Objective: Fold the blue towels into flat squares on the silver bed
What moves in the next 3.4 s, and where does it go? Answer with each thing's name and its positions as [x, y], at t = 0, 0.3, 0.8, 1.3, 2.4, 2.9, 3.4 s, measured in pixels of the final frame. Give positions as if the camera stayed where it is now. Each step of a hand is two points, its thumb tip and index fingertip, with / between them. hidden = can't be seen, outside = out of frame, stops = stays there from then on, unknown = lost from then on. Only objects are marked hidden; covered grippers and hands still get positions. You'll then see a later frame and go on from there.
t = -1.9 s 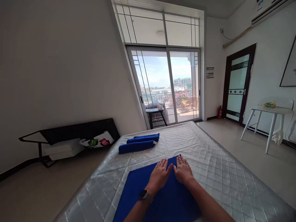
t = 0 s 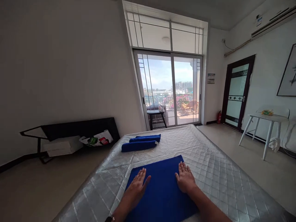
left hand: [147, 181]/[148, 172] [173, 177]/[173, 169] [141, 195]/[149, 184] [138, 198]/[141, 184] [181, 191]/[180, 179] [128, 217]/[141, 199] [128, 218]/[139, 202]
right hand: [175, 172]/[178, 163] [175, 176]/[177, 164] [175, 173]/[178, 164] [176, 176]/[179, 166] [179, 192]/[180, 178] [178, 192]/[182, 177] [180, 202]/[185, 185]

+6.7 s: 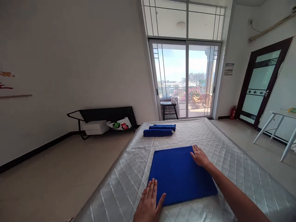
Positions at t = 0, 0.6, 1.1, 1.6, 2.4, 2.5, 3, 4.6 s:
left hand: [162, 194]/[155, 181] [171, 184]/[168, 171] [178, 157]/[177, 151] [164, 157]/[159, 152] [165, 159]/[163, 152] [175, 157]/[173, 150] [165, 158]/[168, 153] [174, 164]/[170, 157]
right hand: [190, 152]/[192, 146] [190, 153]/[192, 146] [190, 153]/[192, 147] [190, 152]/[192, 146] [189, 150]/[190, 145] [189, 150]/[190, 145] [189, 150]/[190, 145] [193, 159]/[195, 151]

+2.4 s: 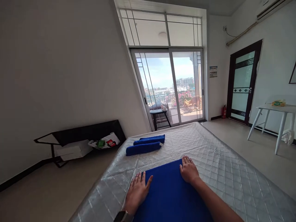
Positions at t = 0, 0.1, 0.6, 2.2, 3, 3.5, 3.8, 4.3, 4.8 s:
blue towel: [166, 194] [166, 194] [166, 194] [166, 194] [166, 194] [168, 197] [170, 193] outside outside
left hand: [153, 180]/[151, 171] [165, 175]/[163, 166] [153, 179]/[157, 171] [163, 186]/[160, 176] [139, 217]/[139, 219] outside outside outside outside
right hand: [180, 164]/[182, 156] [181, 164]/[182, 156] [181, 164]/[182, 156] [185, 175]/[187, 164] outside/[203, 221] [212, 212]/[206, 218] [210, 205]/[203, 207] outside outside/[283, 175]

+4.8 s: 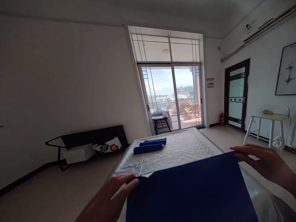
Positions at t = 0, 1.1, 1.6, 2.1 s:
blue towel: [187, 194] [184, 141] stops
left hand: [124, 189]/[136, 179] [173, 152]/[174, 153] [142, 189]/[146, 184] unknown
right hand: [235, 158]/[226, 150] [202, 144]/[201, 144] [174, 147]/[172, 145] [155, 152]/[156, 151]

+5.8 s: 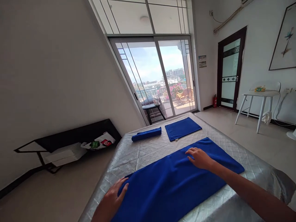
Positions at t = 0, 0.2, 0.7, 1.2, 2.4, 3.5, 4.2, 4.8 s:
left hand: [125, 186]/[127, 180] [130, 177]/[130, 172] [124, 187]/[131, 178] [129, 179]/[129, 171] [135, 182]/[136, 171] stops
right hand: [188, 156]/[184, 154] [173, 157]/[172, 152] [201, 144]/[199, 139] [196, 144]/[195, 139] [185, 150]/[184, 144] [182, 152]/[181, 146] [206, 141]/[207, 136] [159, 180]/[158, 166]

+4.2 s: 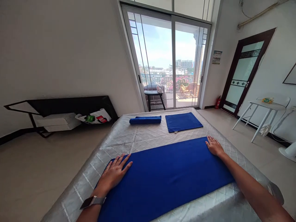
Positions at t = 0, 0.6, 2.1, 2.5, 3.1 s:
right hand: [206, 141]/[207, 136] [153, 170]/[154, 156] [178, 172]/[179, 158] [217, 157]/[218, 148] [217, 145]/[214, 143]

